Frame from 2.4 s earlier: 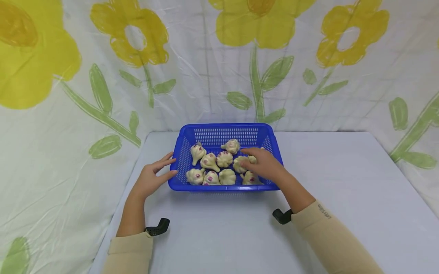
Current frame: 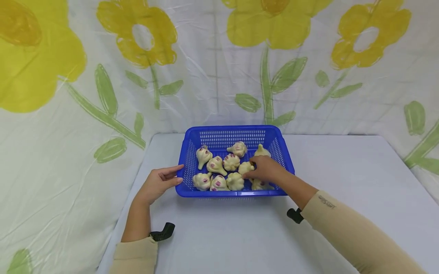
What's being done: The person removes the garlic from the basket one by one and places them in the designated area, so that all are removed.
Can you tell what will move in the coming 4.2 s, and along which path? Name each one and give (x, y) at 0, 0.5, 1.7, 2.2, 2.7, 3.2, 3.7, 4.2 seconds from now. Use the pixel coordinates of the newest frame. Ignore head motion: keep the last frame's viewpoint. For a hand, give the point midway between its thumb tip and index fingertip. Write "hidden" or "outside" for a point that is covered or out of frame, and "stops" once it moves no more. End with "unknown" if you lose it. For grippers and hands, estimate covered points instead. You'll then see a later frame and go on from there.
white garlic bulb with purple marks: (246, 169) (247, 170) (244, 165) (244, 166) (244, 165) (245, 160) (248, 155) (250, 153)
right hand: (243, 173) (242, 169) (239, 165) (239, 165) (238, 164) (240, 159) (243, 153) (245, 151)

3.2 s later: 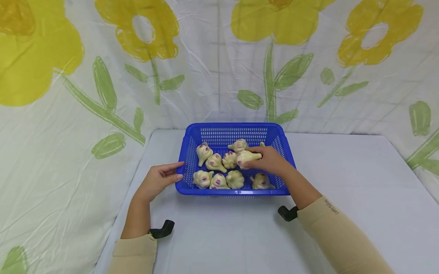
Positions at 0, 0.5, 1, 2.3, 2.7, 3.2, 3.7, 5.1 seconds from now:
white garlic bulb with purple marks: (246, 158) (250, 153) (251, 152) (300, 147) (306, 149) (310, 154) (309, 158) (302, 159)
right hand: (241, 157) (245, 152) (246, 149) (299, 145) (304, 148) (307, 152) (307, 156) (305, 160)

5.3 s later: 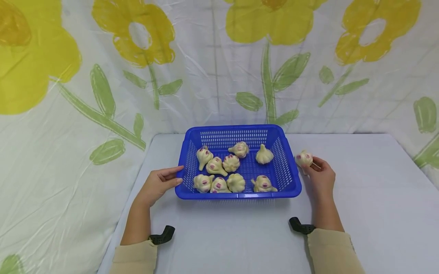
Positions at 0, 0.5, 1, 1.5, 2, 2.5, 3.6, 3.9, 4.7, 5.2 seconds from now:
white garlic bulb with purple marks: (263, 184) (263, 184) (263, 184) (263, 184) (263, 184) (263, 184) (260, 183) (259, 183) (254, 173) (254, 168)
right hand: (307, 160) (308, 160) (309, 159) (312, 152) (295, 144) (264, 157) (253, 183) (253, 187) (248, 173) (248, 166)

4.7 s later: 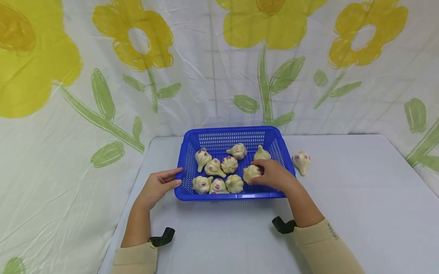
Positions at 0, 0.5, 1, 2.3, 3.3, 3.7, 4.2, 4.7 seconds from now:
white garlic bulb with purple marks: (252, 174) (252, 169) (253, 168) (261, 153) (312, 142) (324, 149) (323, 157) (322, 159)
right hand: (246, 174) (246, 167) (245, 166) (257, 151) (309, 139) (324, 146) (323, 155) (322, 156)

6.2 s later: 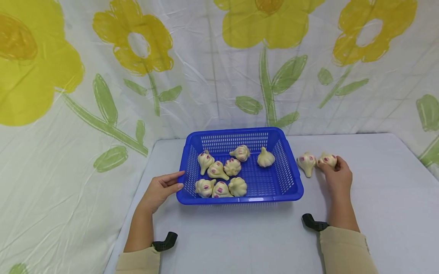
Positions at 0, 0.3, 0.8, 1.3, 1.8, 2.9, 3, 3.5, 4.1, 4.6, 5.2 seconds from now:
right hand: (327, 158) (326, 158) (326, 158) (326, 158) (326, 158) (314, 142) (307, 142) (278, 146) (264, 149) (259, 156) (257, 161)

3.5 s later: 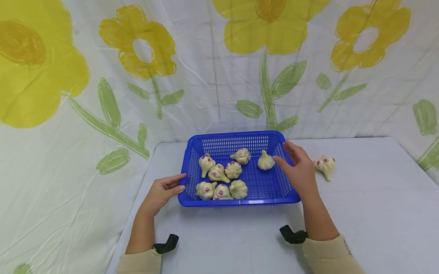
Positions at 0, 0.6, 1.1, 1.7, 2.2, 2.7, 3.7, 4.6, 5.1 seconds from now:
white garlic bulb: (265, 161) (265, 161) (264, 159) (262, 164) (259, 167) (258, 168) (258, 168) (256, 165) (254, 158)
right hand: (278, 149) (264, 151) (259, 158) (258, 163) (256, 166) (256, 168) (256, 169) (253, 166) (251, 161)

